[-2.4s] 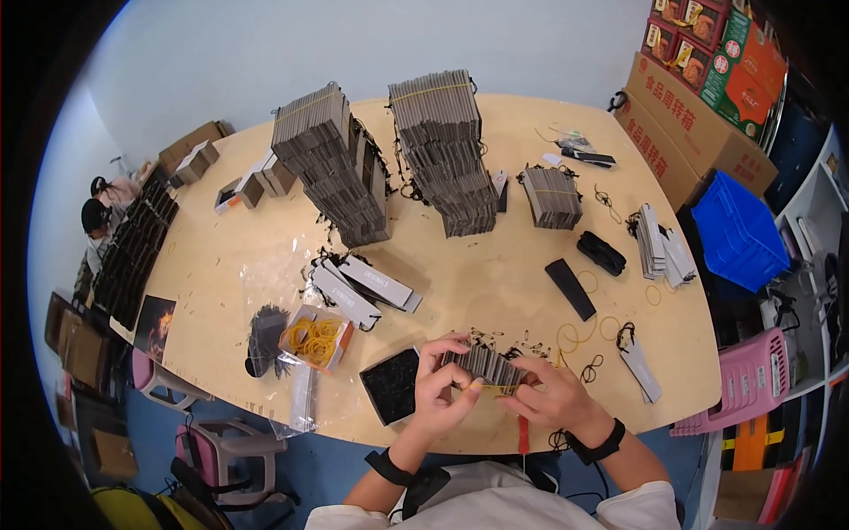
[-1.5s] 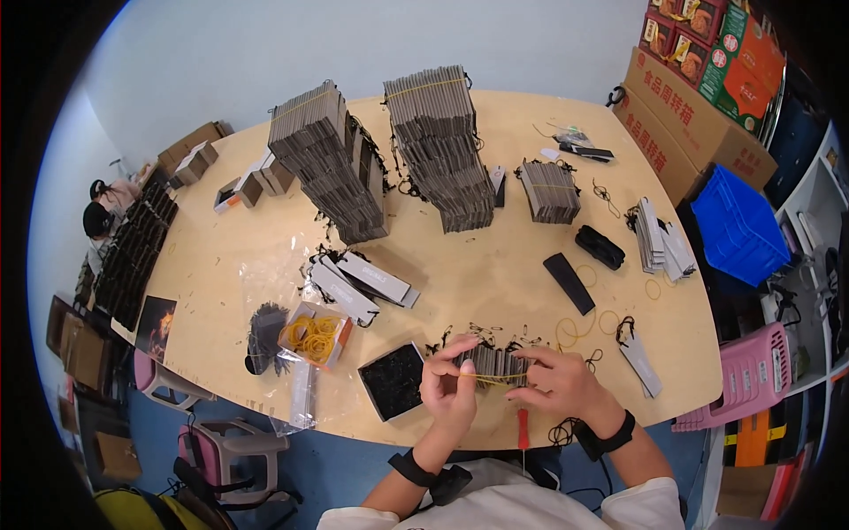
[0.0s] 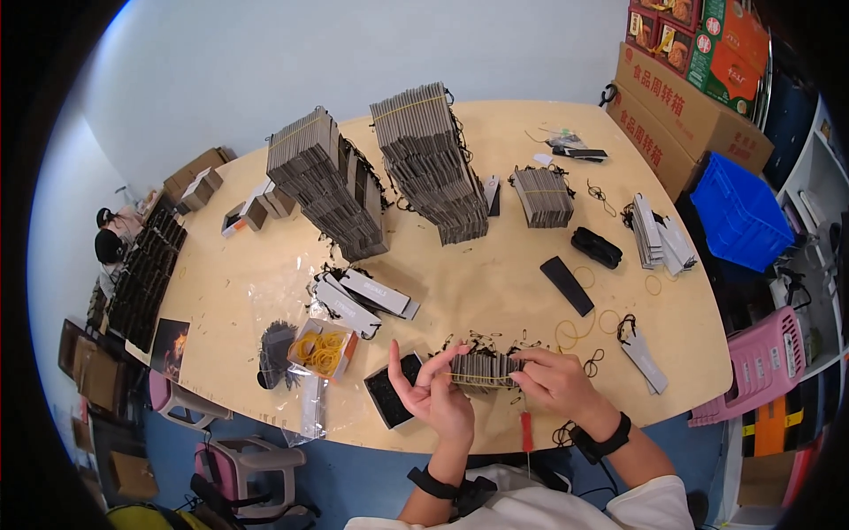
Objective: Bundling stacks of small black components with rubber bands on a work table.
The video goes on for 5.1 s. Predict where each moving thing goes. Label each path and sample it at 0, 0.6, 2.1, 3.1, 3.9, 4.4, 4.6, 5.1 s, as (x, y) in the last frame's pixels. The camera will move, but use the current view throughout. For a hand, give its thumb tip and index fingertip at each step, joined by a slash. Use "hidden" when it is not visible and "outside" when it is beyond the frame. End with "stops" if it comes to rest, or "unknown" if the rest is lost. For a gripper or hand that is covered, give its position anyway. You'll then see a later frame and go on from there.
left hand: (443, 371)/(391, 344) (439, 363)/(401, 335) (450, 365)/(479, 343) (466, 359)/(476, 342) (444, 366)/(426, 326) (446, 363)/(452, 371) (442, 372)/(456, 366) (439, 370)/(460, 360)
right hand: (513, 378)/(529, 379) (508, 374)/(520, 370) (505, 381)/(537, 376) (498, 385)/(537, 378) (496, 380)/(534, 375) (497, 376)/(537, 372) (498, 373)/(538, 370) (499, 382)/(539, 372)

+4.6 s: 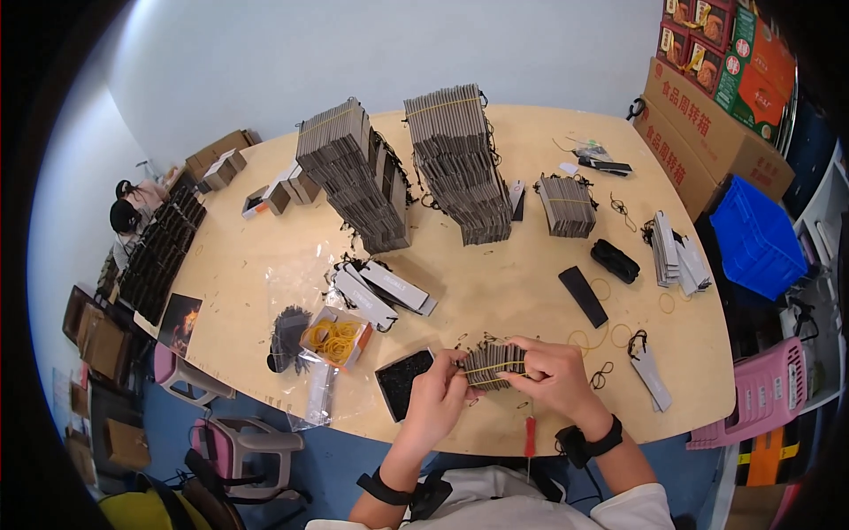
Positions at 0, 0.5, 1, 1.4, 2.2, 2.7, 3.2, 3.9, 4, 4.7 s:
left hand: (455, 371)/(468, 365) (451, 368)/(473, 360) (457, 355)/(474, 361) (459, 364)/(475, 360) (459, 373)/(476, 354) (459, 360)/(484, 352) (466, 378)/(489, 354) (465, 384)/(500, 367) (465, 383)/(501, 366) (461, 387)/(494, 357)
right hand: (509, 376)/(549, 377) (509, 385)/(550, 378) (509, 388)/(546, 379) (509, 386)/(548, 378) (507, 383)/(546, 374) (508, 380)/(550, 374) (509, 382)/(555, 371) (513, 388)/(556, 377) stops

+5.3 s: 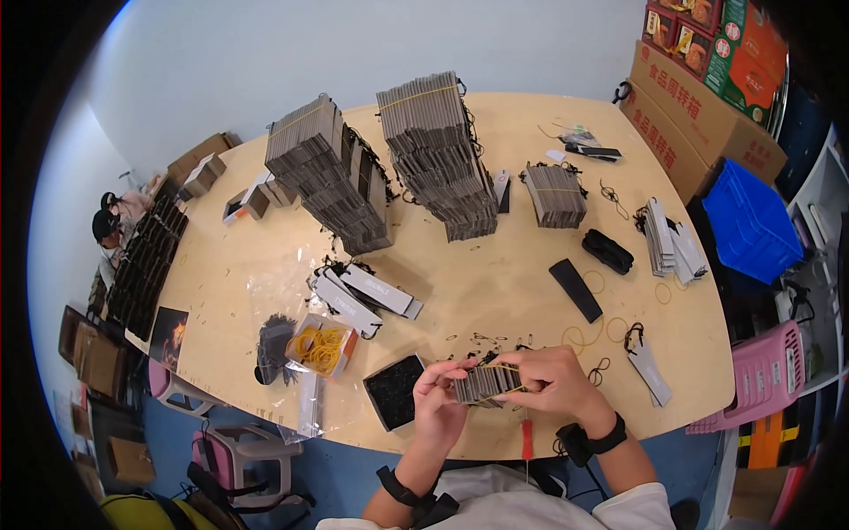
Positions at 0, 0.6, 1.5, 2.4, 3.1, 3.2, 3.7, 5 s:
bundle of grey tags with black strings and a yellow rubber band: (487, 383) (489, 383) (491, 377) (492, 376) (496, 379) (495, 379) (492, 375) (499, 368)
left hand: (450, 395)/(448, 364) (506, 400)/(490, 358) (501, 397)/(502, 361) (493, 397)/(505, 378) (494, 397)/(507, 364) (494, 398)/(506, 364) (492, 393)/(497, 359) (515, 394)/(502, 349)
right hand: (504, 397)/(547, 383) (515, 401)/(549, 390) (521, 397)/(541, 385) (527, 410)/(530, 401) (524, 404)/(525, 393) (523, 404)/(525, 393) (521, 390)/(528, 387) (537, 392)/(530, 393)

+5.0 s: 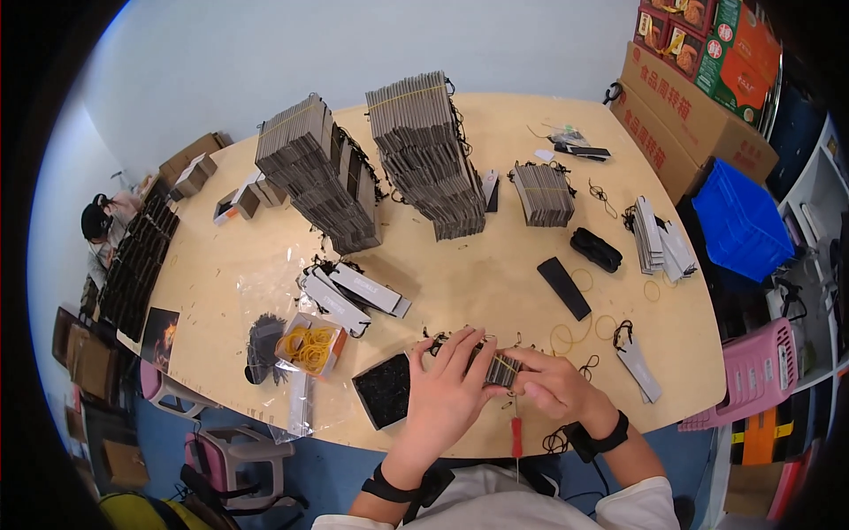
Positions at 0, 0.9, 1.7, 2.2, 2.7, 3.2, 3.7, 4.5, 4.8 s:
bundle of grey tags with black strings and a yellow rubber band: (487, 366) (484, 366) (485, 365) (486, 360) (494, 364) (497, 368) (495, 379) (491, 387) (490, 390)
left hand: (504, 391)/(489, 347) (503, 384)/(489, 354) (504, 381)/(494, 345) (477, 375)/(476, 330) (480, 394)/(478, 340) (493, 391)/(489, 352) (492, 405)/(480, 360) (491, 406)/(484, 367) (489, 394)/(490, 372)
right hand: (525, 390)/(518, 390) (515, 368)/(517, 370) (524, 370)/(522, 377) (531, 388)/(525, 373) (523, 383)/(524, 343) (509, 389)/(511, 346) (506, 397)/(506, 357) (499, 386)/(477, 370) (500, 391)/(478, 369)

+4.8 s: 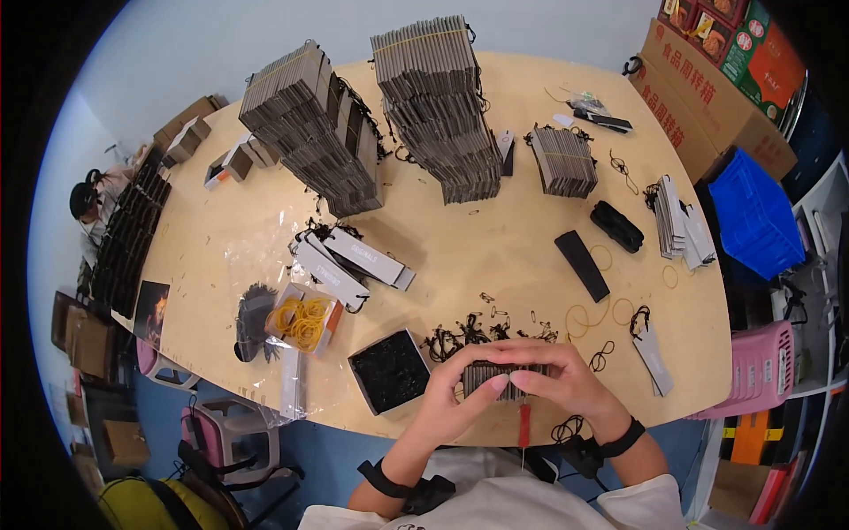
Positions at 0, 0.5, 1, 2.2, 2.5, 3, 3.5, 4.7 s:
left hand: (501, 383)/(503, 358) (504, 381)/(505, 344) (514, 383)/(522, 337) (504, 402)/(513, 361) (508, 408)/(510, 363) (513, 408)/(510, 363) (509, 406)/(511, 368) (512, 391)/(527, 361)
right hand: (514, 381)/(491, 355) (517, 377)/(500, 357) (517, 390)/(501, 365) (528, 405)/(529, 357) (522, 407)/(528, 370) (531, 401)/(537, 361) (535, 402)/(537, 362) (536, 393)/(520, 345)

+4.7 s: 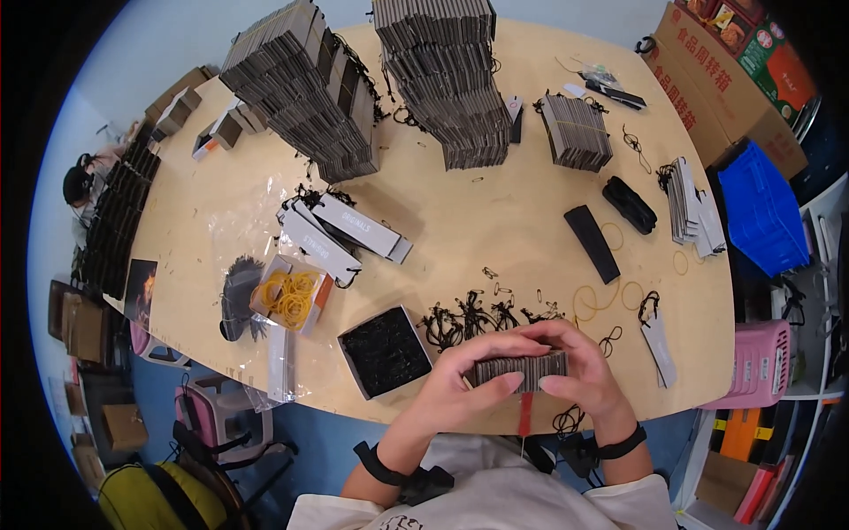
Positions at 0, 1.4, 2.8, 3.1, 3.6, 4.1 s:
left hand: (518, 381)/(535, 349) (496, 396)/(511, 354) (509, 384)/(508, 329) (517, 399)/(506, 341) (517, 390)/(503, 335) (505, 399)/(498, 344)
right hand: (544, 384)/(527, 329) (531, 387)/(521, 341) (522, 376)/(520, 332) (524, 375)/(519, 338) (524, 389)/(530, 343) (526, 390)/(538, 343)

